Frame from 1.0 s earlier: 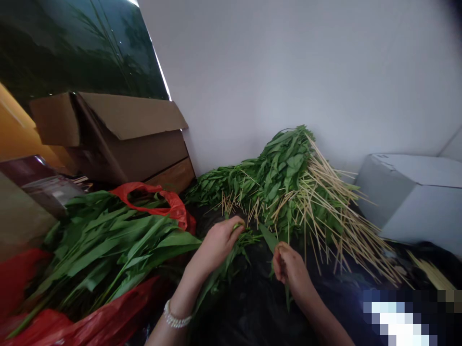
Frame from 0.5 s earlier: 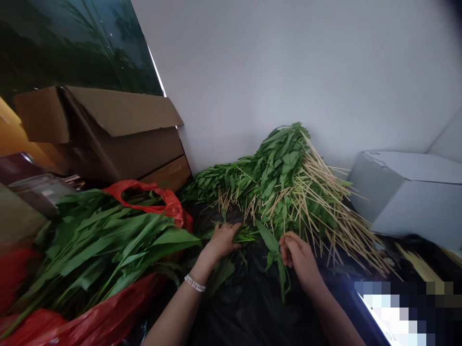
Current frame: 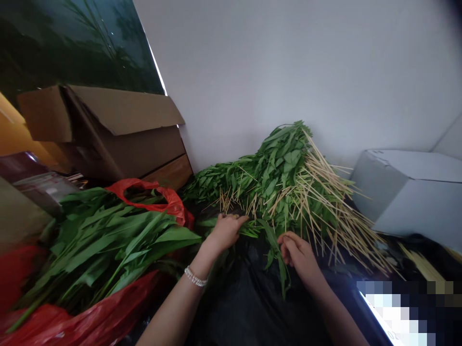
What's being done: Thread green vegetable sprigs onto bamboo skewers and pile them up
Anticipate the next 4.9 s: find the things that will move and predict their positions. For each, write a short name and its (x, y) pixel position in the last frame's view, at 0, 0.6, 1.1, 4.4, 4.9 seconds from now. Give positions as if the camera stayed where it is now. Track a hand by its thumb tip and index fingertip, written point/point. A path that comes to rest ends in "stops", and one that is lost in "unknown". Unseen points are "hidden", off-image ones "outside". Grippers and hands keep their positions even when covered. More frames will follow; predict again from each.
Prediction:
large bunch of leafy water spinach: (97, 248) (97, 248) (106, 255) (183, 233) (223, 263)
left hand: (235, 233)/(249, 217) (215, 291)/(230, 273) (69, 272)/(60, 254) (231, 269)/(225, 255) (276, 330)/(261, 287)
right hand: (283, 237)/(279, 243) (268, 251)/(264, 256) (263, 257)/(261, 260) (284, 267)/(253, 250) (259, 294)/(245, 263)

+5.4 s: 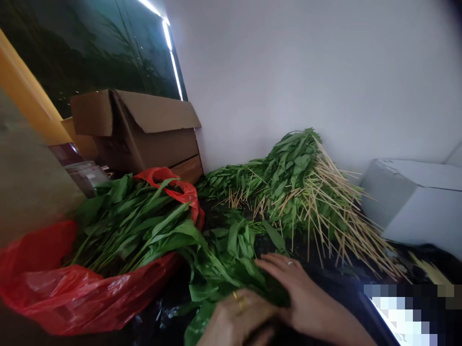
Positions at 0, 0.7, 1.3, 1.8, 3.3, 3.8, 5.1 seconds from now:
large bunch of leafy water spinach: (227, 271) (246, 284) stops
leafy water spinach sprig: hidden hidden (263, 225) (264, 231) (262, 235) (260, 239) (260, 241)
right hand: (278, 310)/(258, 264) (295, 283)/(289, 285) (303, 230)/(298, 228) (291, 235)/(287, 237) (282, 241)/(281, 243) (275, 247)/(274, 248) (278, 250)/(275, 254)

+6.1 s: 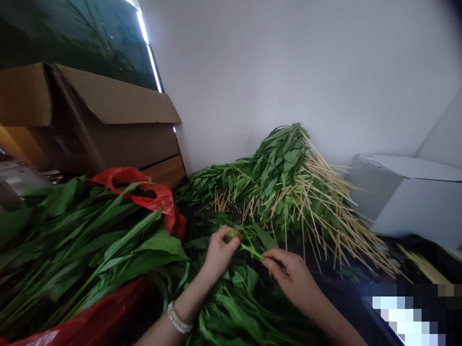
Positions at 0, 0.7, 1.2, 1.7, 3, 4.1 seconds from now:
leafy water spinach sprig: (246, 248) (250, 249) (250, 254) (235, 249) (246, 264) (243, 261)
left hand: (231, 233)/(235, 236) (252, 252)/(253, 247) (244, 252)/(248, 256) (219, 224)/(220, 232) (248, 269)/(246, 274) (257, 258)/(260, 252)
right hand: (267, 259)/(263, 265) (268, 259)/(263, 262) (268, 262)/(262, 266) (273, 258)/(273, 271) (263, 267)/(259, 279) (273, 264)/(262, 258)

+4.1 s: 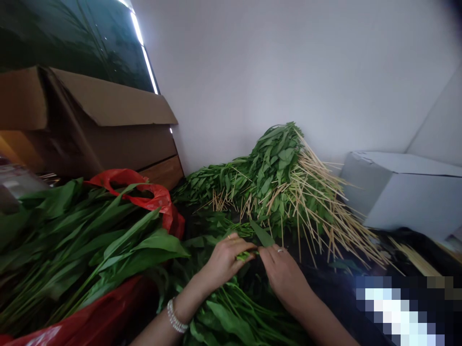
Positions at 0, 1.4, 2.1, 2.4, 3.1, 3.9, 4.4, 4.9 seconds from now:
leafy water spinach sprig: (240, 258) (206, 218) hidden hidden hidden hidden hidden hidden
left hand: (253, 254)/(256, 248) (211, 178)/(217, 182) (262, 260)/(267, 252) (263, 312)/(266, 313) (229, 221)/(236, 220) (246, 244)/(252, 237) (235, 237)/(238, 242) (246, 244)/(246, 236)
right hand: (269, 259)/(258, 254) (262, 269)/(257, 274) (266, 267)/(259, 269) (270, 256)/(264, 257) (278, 243)/(272, 247) (277, 245)/(273, 244) (267, 251)/(266, 254) (272, 246)/(275, 254)

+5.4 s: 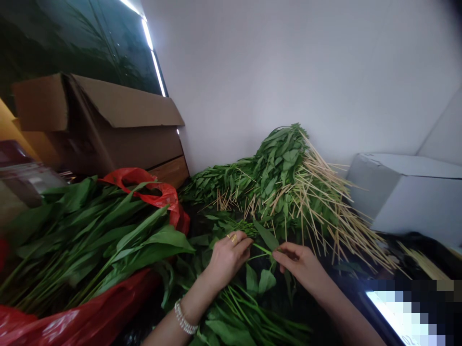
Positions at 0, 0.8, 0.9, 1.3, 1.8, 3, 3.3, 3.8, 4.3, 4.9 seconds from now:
leafy water spinach sprig: (258, 248) (252, 252) (249, 247) (251, 251) (255, 251) (251, 256) (251, 260) (250, 263) (220, 239) (200, 235)
left hand: (249, 246)/(254, 243) (233, 233)/(238, 235) (225, 224)/(229, 227) (243, 238)/(244, 235) (247, 253)/(252, 250) (255, 254)/(262, 247) (255, 259)/(259, 255) (255, 262)/(255, 267) (215, 216)/(220, 217) (196, 216)/(201, 215)
right hand: (271, 252)/(273, 261) (272, 255)/(277, 265) (273, 254)/(276, 262) (270, 255)/(268, 256) (274, 254)/(267, 253) (271, 257)/(264, 252) (268, 257)/(262, 251) (266, 260)/(262, 270) (273, 265)/(267, 261) (287, 247)/(284, 245)

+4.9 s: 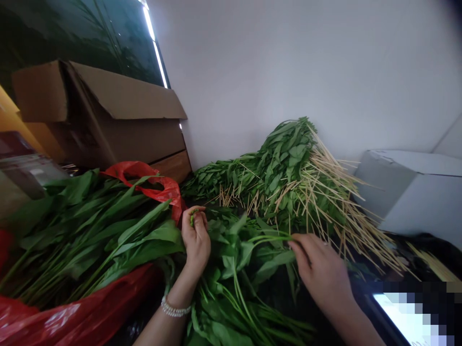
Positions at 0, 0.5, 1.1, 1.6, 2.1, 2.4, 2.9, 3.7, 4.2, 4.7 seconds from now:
leafy water spinach sprig: (202, 231) (205, 229) (222, 235) (237, 251) (239, 249) (241, 254) (234, 240) (236, 245) (211, 226) (210, 232)
leafy water spinach sprig: (258, 242) (257, 230) (258, 230) (258, 242) (259, 246) (260, 249) (258, 244) (262, 250) (255, 247) (253, 245)
left hand: (199, 212)/(204, 211) (209, 215)/(212, 212) (231, 225)/(235, 221) (251, 244)/(255, 238) (248, 244)/(257, 237) (251, 249)/(257, 246) (245, 235)/(249, 242) (251, 241)/(253, 250) (220, 218)/(225, 221) (223, 221)/(222, 215)
right hand: (292, 246)/(289, 244) (297, 242)/(296, 239) (290, 243)/(290, 242) (278, 252)/(278, 254) (278, 252)/(275, 254) (278, 253)/(274, 253) (271, 251)/(267, 257) (278, 252)/(276, 261) (282, 250)/(279, 256) (280, 250)/(278, 250)

